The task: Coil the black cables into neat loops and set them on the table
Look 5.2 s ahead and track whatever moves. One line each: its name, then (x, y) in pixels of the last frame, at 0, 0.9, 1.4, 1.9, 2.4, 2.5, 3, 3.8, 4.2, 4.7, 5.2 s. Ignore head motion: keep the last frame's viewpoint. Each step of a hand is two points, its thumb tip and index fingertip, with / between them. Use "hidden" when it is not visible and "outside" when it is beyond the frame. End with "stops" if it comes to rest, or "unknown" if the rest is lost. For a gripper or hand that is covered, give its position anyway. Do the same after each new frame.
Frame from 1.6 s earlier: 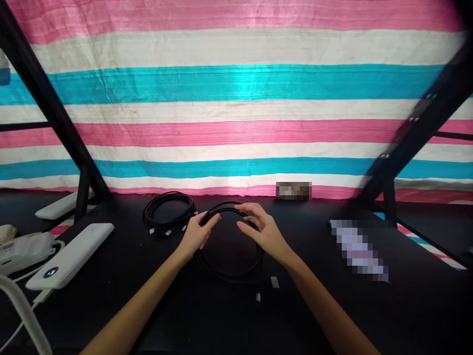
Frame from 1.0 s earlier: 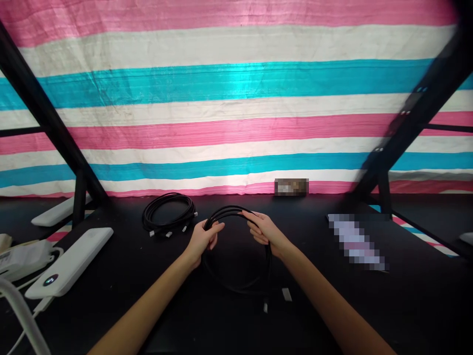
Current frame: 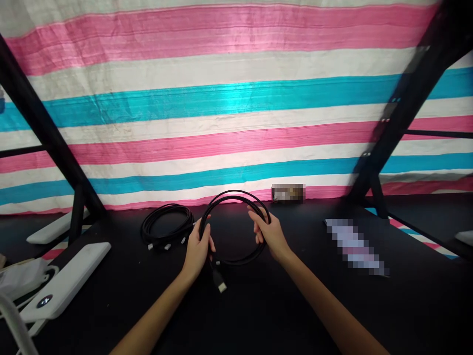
black HDMI cable: (234, 229) (233, 247) (232, 253) (231, 247) (241, 218) (240, 219) (237, 223) (236, 237) (238, 247) (236, 254) (236, 255)
left hand: (213, 224)/(211, 217) (214, 228)/(213, 219) (218, 224)/(210, 241) (218, 227)/(210, 234) (220, 228)/(216, 228) (222, 229)/(224, 233) (218, 225)/(225, 240) (215, 224)/(211, 243) (222, 228)/(219, 244) (215, 222)/(209, 245) (212, 220)/(210, 243)
right hand: (249, 212)/(249, 210) (244, 217)/(243, 211) (243, 220)/(240, 225) (245, 214)/(243, 223) (271, 205)/(263, 212) (271, 205)/(263, 212) (264, 205)/(257, 212) (247, 216)/(248, 202) (246, 218)/(243, 213) (239, 223)/(238, 225) (242, 218)/(233, 217)

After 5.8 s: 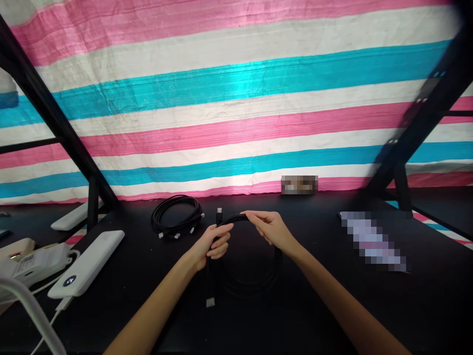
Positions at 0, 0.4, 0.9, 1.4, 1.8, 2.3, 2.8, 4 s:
black HDMI cable: (248, 256) (233, 232) (232, 229) (241, 222) (231, 216) (240, 215) (234, 227) (232, 212)
left hand: (233, 224)/(216, 240) (211, 212)/(199, 229) (214, 218)/(203, 239) (225, 221)/(229, 242) (212, 218)/(212, 236) (224, 221)/(227, 236) (218, 220)/(224, 228) (206, 205)/(220, 220)
right hand: (248, 213)/(240, 213) (246, 216)/(241, 215) (245, 217)/(242, 217) (260, 206)/(254, 209) (241, 222)/(240, 213) (254, 210)/(249, 210) (245, 230)/(240, 230) (277, 218)/(237, 203)

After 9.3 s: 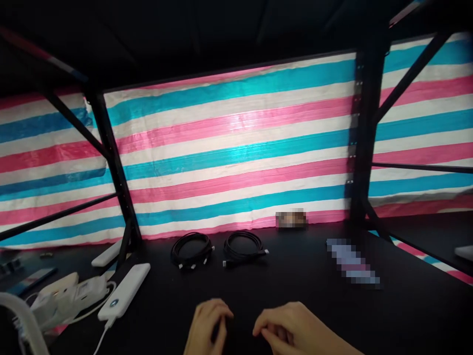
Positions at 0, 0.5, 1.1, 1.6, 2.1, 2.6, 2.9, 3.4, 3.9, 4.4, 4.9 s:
black HDMI cable: (191, 248) (193, 245) (208, 242) (241, 271) (238, 265) (231, 259) (230, 256) (241, 256) (237, 262) stops
right hand: (270, 340)/(254, 347) (250, 314)/(235, 313) (242, 225)/(226, 237) (244, 253)/(240, 250) (249, 241)/(248, 239) (249, 238)/(249, 239) (251, 237)/(248, 239) (258, 232)/(254, 235) stops

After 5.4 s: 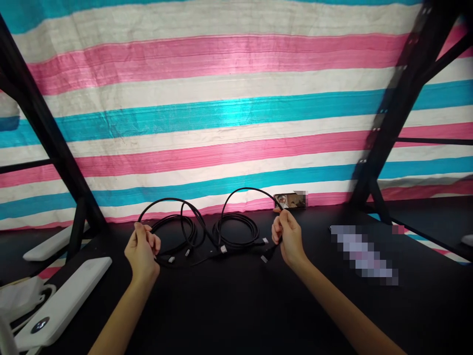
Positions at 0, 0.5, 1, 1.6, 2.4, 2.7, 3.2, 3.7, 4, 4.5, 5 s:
black HDMI cable: (211, 229) (217, 233) (211, 233) (211, 226) (224, 231) (222, 231) (237, 215) (225, 232) (221, 232) (228, 237) (217, 217)
left hand: (141, 221)/(150, 231) (169, 226)/(175, 239) (167, 225)/(175, 231) (119, 222)/(129, 232) (183, 225)/(196, 240) (177, 225)/(182, 234) (144, 219)/(151, 226) (171, 224)/(178, 224) (175, 228)/(182, 224) (208, 227)/(197, 228) (147, 189)/(153, 196)
right hand: (281, 210)/(275, 214) (275, 212)/(269, 216) (256, 228)/(251, 233) (302, 204)/(295, 208) (243, 245)/(240, 241) (254, 228)/(250, 226) (298, 204)/(291, 207) (260, 220)/(258, 224) (256, 224)/(248, 232) (262, 223)/(248, 220) (272, 188)/(259, 190)

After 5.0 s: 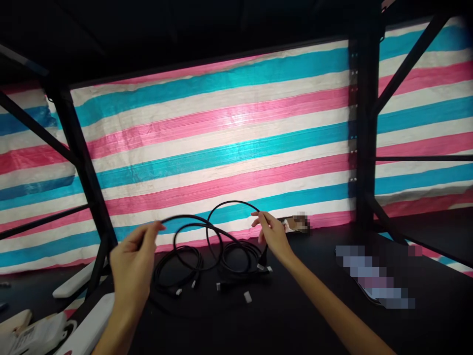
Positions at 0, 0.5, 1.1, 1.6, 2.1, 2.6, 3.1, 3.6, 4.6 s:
black HDMI cable: (211, 244) (205, 233) (218, 232) (239, 212) (226, 228) (218, 219) (219, 215) (217, 229) (260, 187)
left hand: (159, 225)/(163, 229) (179, 195)/(181, 199) (173, 199)/(176, 204) (168, 211)/(166, 222) (199, 214)/(201, 212) (202, 209)/(195, 199) (207, 208)/(210, 202) (207, 205)/(200, 227) (223, 222)/(227, 225)
right hand: (258, 215)/(250, 217) (231, 193)/(214, 204) (236, 200)/(234, 203) (280, 177)/(276, 182) (243, 189)/(242, 195) (242, 191)/(239, 195) (236, 195)/(231, 194) (230, 200)/(226, 199) (283, 177)/(280, 211)

